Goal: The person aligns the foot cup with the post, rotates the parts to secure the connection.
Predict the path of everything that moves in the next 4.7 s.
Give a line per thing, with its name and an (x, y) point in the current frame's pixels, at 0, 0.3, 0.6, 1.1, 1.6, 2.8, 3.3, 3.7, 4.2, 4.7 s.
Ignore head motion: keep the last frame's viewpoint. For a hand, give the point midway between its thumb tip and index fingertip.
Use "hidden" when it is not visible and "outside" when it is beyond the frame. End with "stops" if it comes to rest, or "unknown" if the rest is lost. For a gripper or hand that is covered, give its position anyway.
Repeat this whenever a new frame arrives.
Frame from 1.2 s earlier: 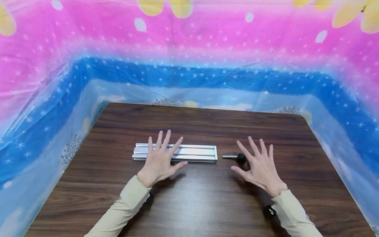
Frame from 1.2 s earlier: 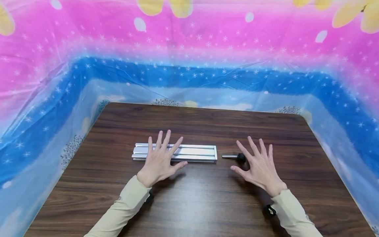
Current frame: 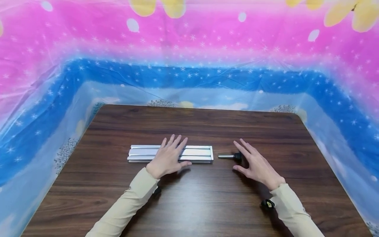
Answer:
black foot cup with threaded stem: (235, 157) (235, 157) (235, 157) (235, 156) (235, 157) (229, 150) stops
left hand: (186, 149) (188, 149) (190, 151) (192, 153) (190, 155) (187, 147) stops
right hand: (229, 153) (230, 152) (231, 152) (232, 153) (232, 155) (228, 149) (226, 143) (226, 144) (229, 146) (228, 147)

